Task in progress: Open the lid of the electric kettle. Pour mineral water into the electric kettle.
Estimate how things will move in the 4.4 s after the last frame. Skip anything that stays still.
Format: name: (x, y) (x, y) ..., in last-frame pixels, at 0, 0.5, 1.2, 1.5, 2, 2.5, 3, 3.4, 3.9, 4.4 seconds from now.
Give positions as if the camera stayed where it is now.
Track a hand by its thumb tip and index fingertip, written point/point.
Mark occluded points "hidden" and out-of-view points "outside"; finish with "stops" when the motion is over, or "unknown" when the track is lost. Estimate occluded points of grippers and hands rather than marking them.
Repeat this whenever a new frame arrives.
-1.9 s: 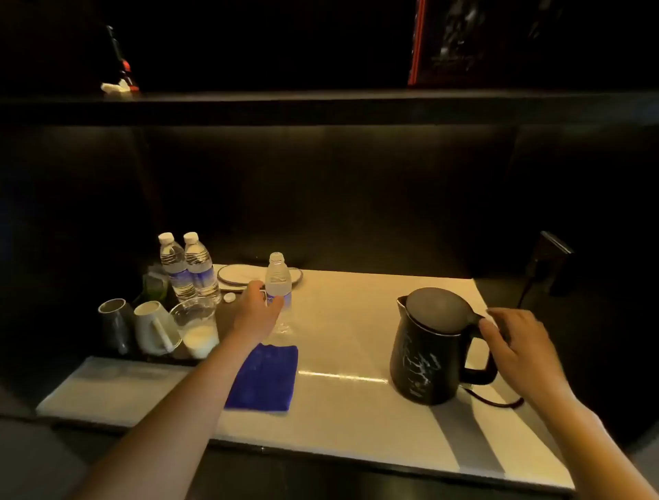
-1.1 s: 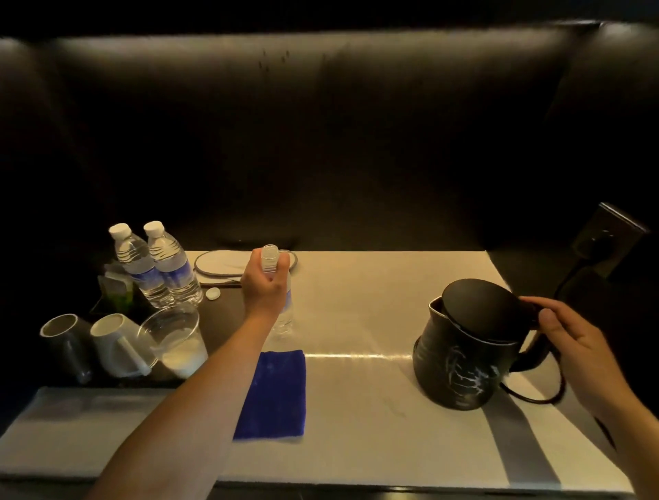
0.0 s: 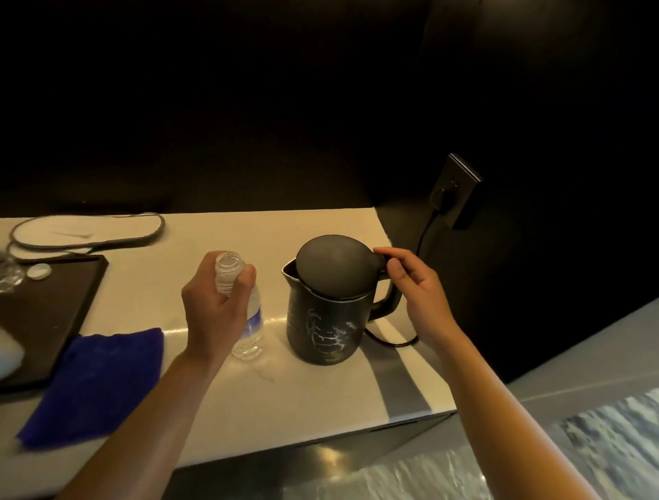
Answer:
uncapped clear water bottle: (240, 307) (254, 314) (252, 315) (249, 311) (248, 309) (244, 305) (248, 268) (246, 270) (237, 265) (237, 257)
black electric kettle lid: (337, 266) (337, 266) (352, 242) (356, 243) (379, 229) stops
left hand: (245, 265)/(239, 258) (259, 273)/(252, 269) (264, 278)/(244, 268) (278, 294)/(239, 275) (281, 301)/(233, 280) (276, 297)/(232, 276) (281, 278)/(258, 229) (287, 286)/(287, 236) (278, 284)/(280, 235) (275, 273)/(278, 230)
right hand: (389, 260)/(374, 252) (402, 258)/(386, 277) (400, 252)/(375, 253) (357, 276)/(364, 222) (392, 254)/(370, 230) (394, 248)/(374, 237) (394, 251)/(373, 227) (393, 254)/(377, 222) (385, 255)/(376, 224) (387, 256)/(378, 222)

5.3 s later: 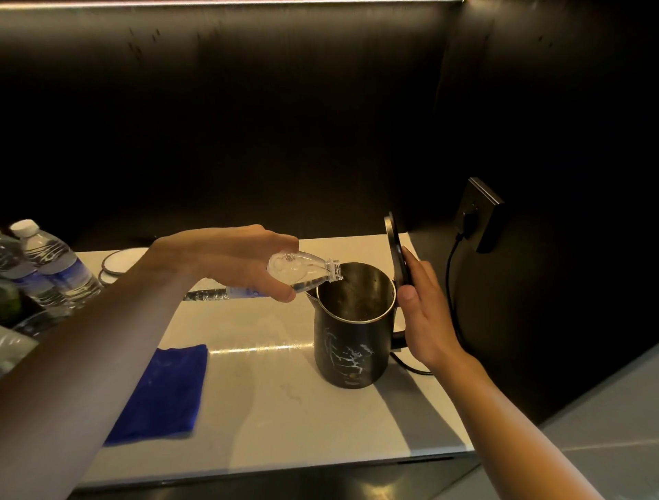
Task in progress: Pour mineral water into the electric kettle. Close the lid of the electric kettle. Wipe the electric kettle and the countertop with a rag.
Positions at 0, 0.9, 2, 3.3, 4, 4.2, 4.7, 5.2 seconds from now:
uncapped clear water bottle: (266, 278) (260, 286) (229, 281) stops
black electric kettle lid: (396, 254) (397, 254) (400, 254) (353, 280) (350, 290) stops
blue rag: (165, 394) (165, 394) (165, 394) (165, 394) (165, 394) (165, 394) (135, 397) (223, 390)
left hand: (298, 293)/(303, 256) (294, 282)/(291, 251) (248, 273)/(215, 256) (325, 311)/(321, 281) (304, 309)/(298, 280) (234, 329)/(220, 320) (193, 369)/(191, 345) (232, 341)/(247, 327)
right hand: (399, 280)/(394, 247) (403, 278)/(392, 250) (402, 280)/(396, 253) (355, 285)/(356, 245) (345, 298)/(353, 254) (345, 299)/(354, 254) (359, 290)/(355, 255) (360, 290)/(364, 255)

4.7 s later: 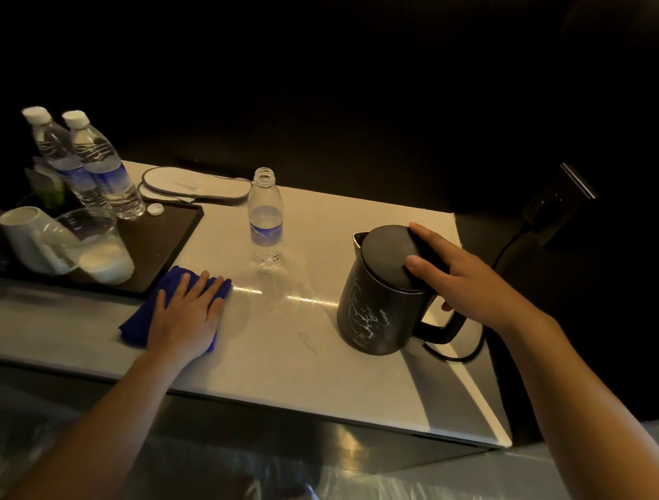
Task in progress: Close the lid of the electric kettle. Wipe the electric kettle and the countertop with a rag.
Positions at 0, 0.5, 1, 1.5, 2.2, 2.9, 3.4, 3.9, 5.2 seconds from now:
blue rag: (175, 308) (301, 308) (388, 297) (374, 293) (371, 280) (347, 279) (332, 282) (331, 279) (238, 319)
left hand: (217, 297)/(218, 274) (267, 279)/(282, 269) (380, 284)/(352, 253) (341, 260)/(365, 253) (346, 265)/(359, 252) (350, 262)/(362, 248) (350, 266)/(364, 251) (351, 261)/(375, 268) (251, 282)/(264, 283)

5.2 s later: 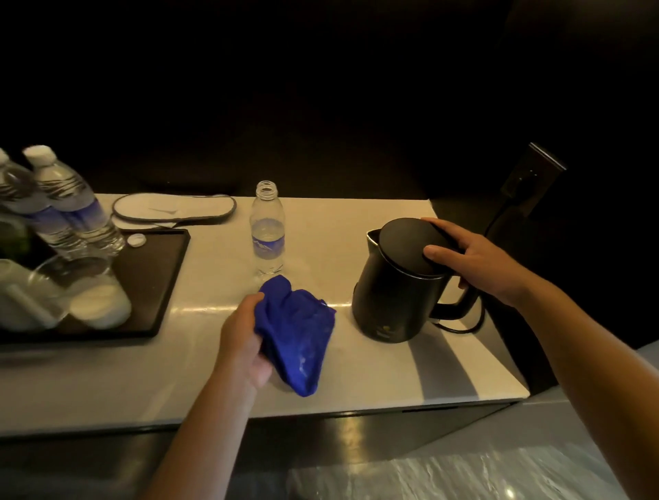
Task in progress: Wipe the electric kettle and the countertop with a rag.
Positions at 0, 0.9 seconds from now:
blue rag: (295, 332) (209, 327)
left hand: (274, 297)/(285, 295) (263, 314)/(246, 284)

